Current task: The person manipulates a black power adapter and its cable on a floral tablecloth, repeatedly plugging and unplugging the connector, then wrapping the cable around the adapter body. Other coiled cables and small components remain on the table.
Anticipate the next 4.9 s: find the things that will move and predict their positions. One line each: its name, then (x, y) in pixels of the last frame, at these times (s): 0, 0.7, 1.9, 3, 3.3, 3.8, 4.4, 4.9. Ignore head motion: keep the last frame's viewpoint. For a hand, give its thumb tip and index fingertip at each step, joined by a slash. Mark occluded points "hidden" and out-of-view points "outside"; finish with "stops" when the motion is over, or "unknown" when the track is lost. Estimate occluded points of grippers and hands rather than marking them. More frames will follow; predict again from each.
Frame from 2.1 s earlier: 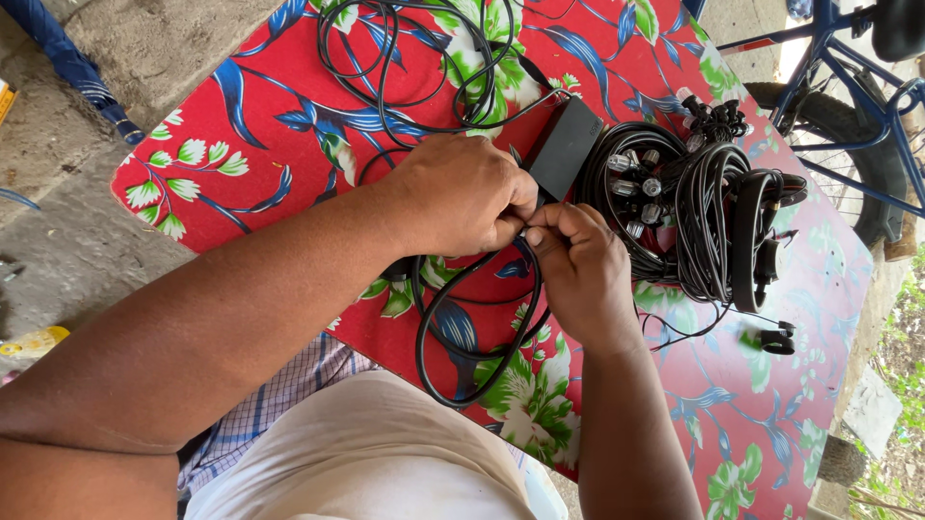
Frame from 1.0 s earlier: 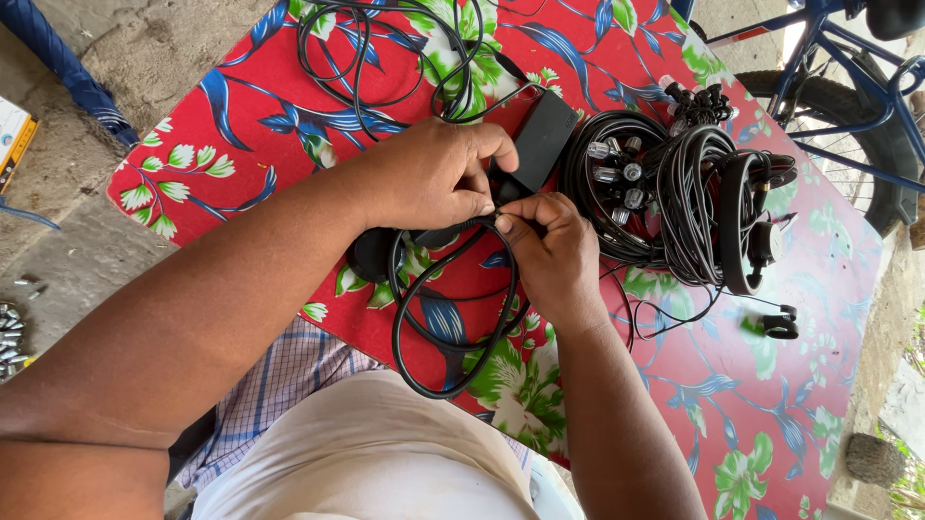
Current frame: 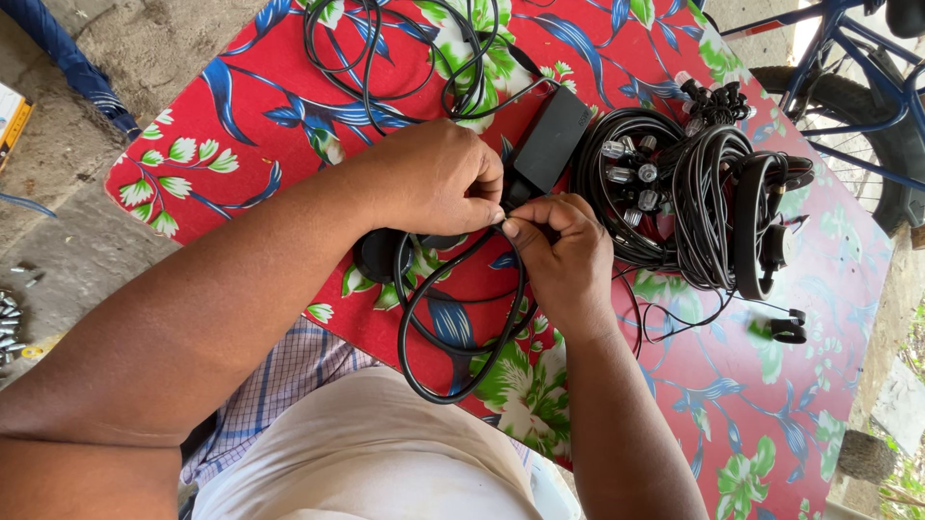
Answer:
left hand: (490, 217)/(473, 212) (499, 208)/(483, 204) (495, 215)/(486, 209) (503, 223)/(500, 221) (489, 206)/(482, 209) (494, 202)/(483, 205) (508, 213)/(500, 215) (496, 234)/(513, 222)
right hand: (508, 224)/(517, 221) (513, 230)/(521, 223) (535, 221)/(538, 202) (520, 224)/(528, 223) (514, 229)/(521, 228) (517, 232)/(523, 233) (524, 227)/(533, 226) (522, 230)/(533, 226)

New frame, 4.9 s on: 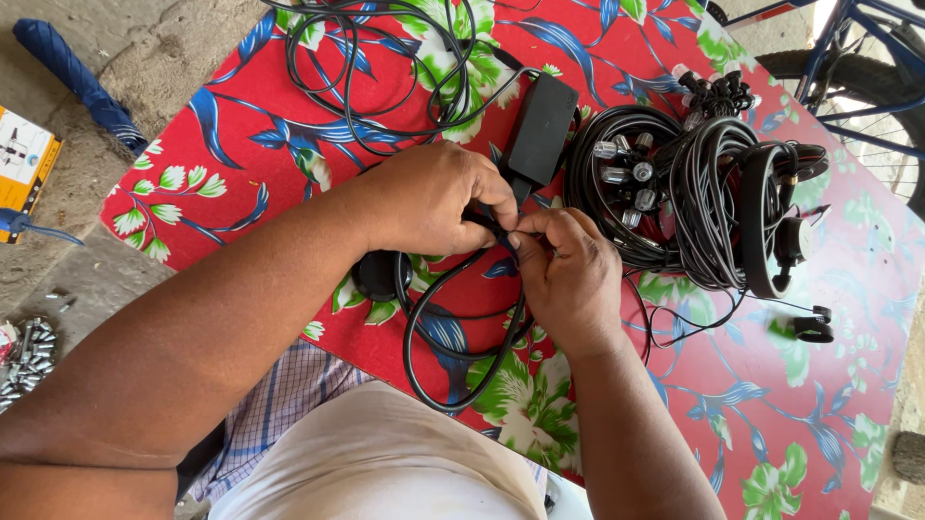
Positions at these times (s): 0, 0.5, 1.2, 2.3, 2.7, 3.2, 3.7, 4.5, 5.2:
left hand: (488, 242)/(504, 228) (495, 230)/(497, 221) (506, 232)/(518, 221) (521, 244)/(519, 240) (515, 240)/(518, 235) (508, 242)/(525, 222) (490, 241)/(519, 218) (496, 224)/(493, 217) (472, 243)/(492, 223)
right hand: (516, 236)/(527, 231) (526, 244)/(540, 211) (542, 243)/(548, 237) (547, 249)/(550, 246) (551, 243)/(553, 242) (555, 242)/(550, 218) (535, 249)/(540, 232) (513, 250)/(528, 229) (520, 229)/(525, 224)

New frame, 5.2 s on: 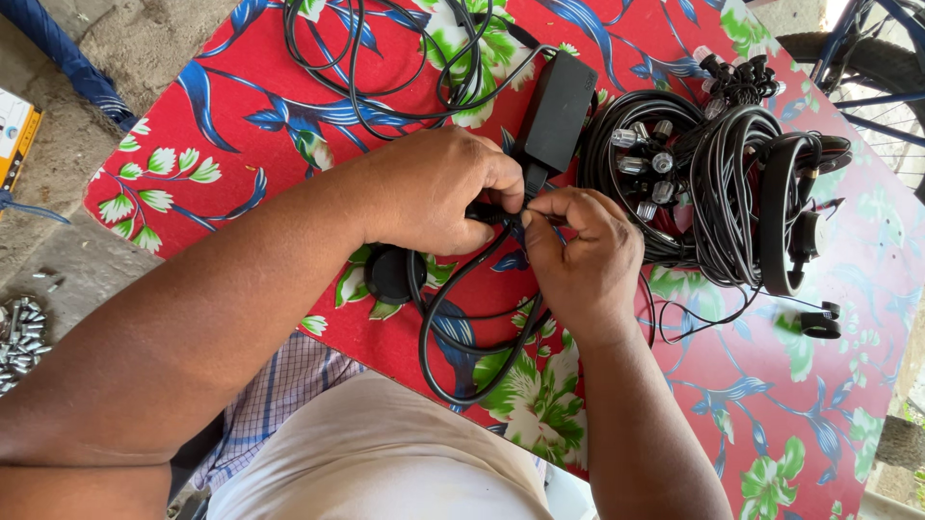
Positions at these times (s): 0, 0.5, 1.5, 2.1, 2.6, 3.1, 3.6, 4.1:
left hand: (482, 234)/(504, 212) (513, 205)/(509, 205) (523, 211)/(523, 200) (518, 217)/(529, 213) (515, 220)/(523, 215) (512, 216)/(510, 214) (510, 205)/(508, 200) (508, 215)/(503, 213)
right hand: (533, 220)/(538, 214) (537, 226)/(542, 221) (535, 233)/(548, 227) (533, 225)/(546, 221) (536, 222)/(577, 207) (536, 217)/(547, 207) (533, 224)/(537, 206) (531, 224)/(538, 209)

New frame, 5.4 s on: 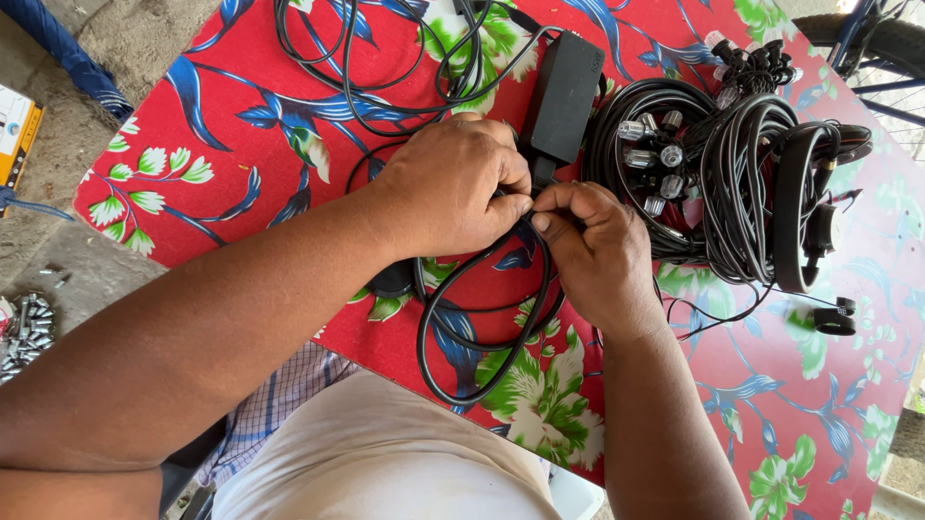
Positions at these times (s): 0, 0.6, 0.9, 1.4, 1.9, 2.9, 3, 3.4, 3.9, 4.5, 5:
left hand: (512, 204)/(509, 203) (512, 216)/(519, 206) (516, 218)/(515, 202) (517, 216)/(522, 203) (519, 220)/(515, 210) (521, 217)/(520, 210) (522, 216)/(523, 210) (525, 214)/(533, 212) (531, 217)/(530, 209) stops
right hand: (536, 219)/(540, 210) (535, 218)/(542, 209) (540, 222)/(544, 206) (540, 224)/(547, 215) (551, 216)/(558, 213) (554, 224)/(560, 219) (554, 226)/(559, 221) (551, 224)/(554, 218) (543, 215)/(559, 213) (547, 217)/(561, 207) (551, 214)/(558, 205)

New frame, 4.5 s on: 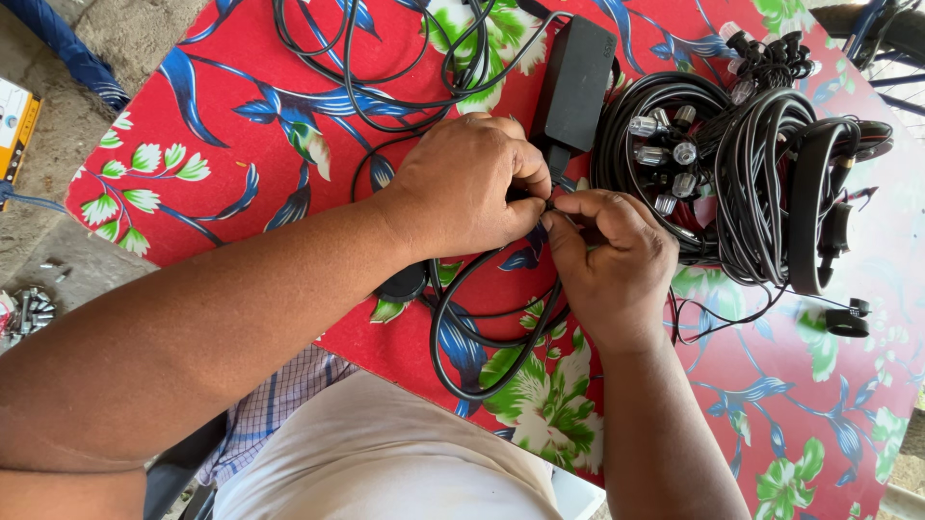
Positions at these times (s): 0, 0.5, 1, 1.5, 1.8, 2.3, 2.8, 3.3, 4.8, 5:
left hand: (535, 213)/(531, 201) (536, 212)/(532, 200) (537, 214)/(536, 198) (528, 216)/(530, 203) (525, 211)/(524, 199) (522, 210)/(522, 198) (524, 212)/(521, 201) (522, 211)/(527, 198) (516, 213)/(510, 194) (519, 210)/(517, 192)
right hand: (553, 214)/(567, 203) (557, 210)/(564, 202) (557, 203)/(560, 205) (547, 210)/(556, 195) (544, 208)/(549, 196) stops

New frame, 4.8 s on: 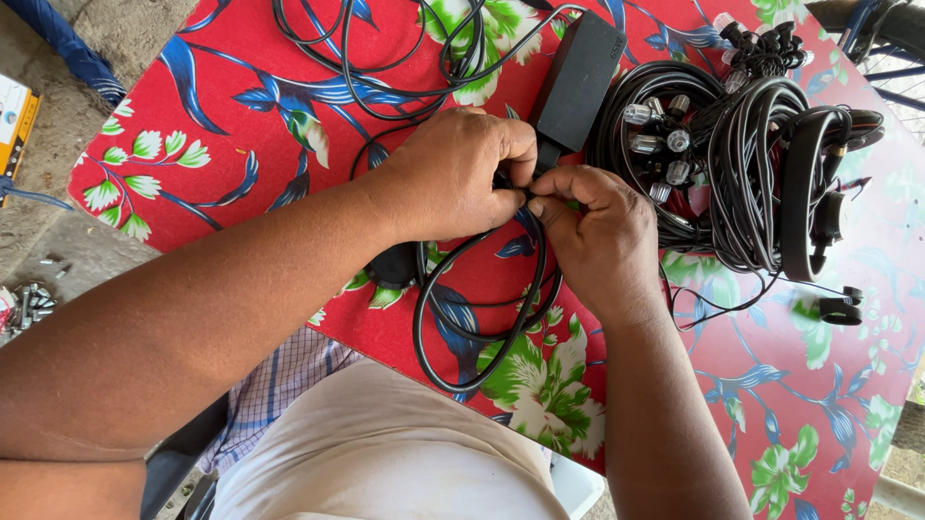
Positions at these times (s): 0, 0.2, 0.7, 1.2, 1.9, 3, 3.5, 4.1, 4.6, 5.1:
black power adapter with cable: (578, 82) (577, 81) (577, 80) (580, 80) (577, 81) (575, 83) (572, 89) (564, 80) (565, 88) (552, 135)
left hand: (513, 201)/(508, 182) (517, 198)/(514, 180) (518, 199)/(512, 185) (523, 201)/(523, 191) (526, 203)/(516, 192) (516, 194)/(518, 193) (517, 196)/(506, 192) (525, 145)/(522, 147) (529, 165)/(519, 159) (493, 88)/(490, 26)
right hand: (536, 203)/(542, 188) (536, 200)/(544, 191) (536, 201)/(544, 186) (545, 195)/(547, 190) (541, 197)/(545, 195) (542, 209)/(549, 202) (551, 217)/(553, 209) (551, 185)/(564, 163) (535, 217)/(539, 203) (591, 262)/(588, 243)

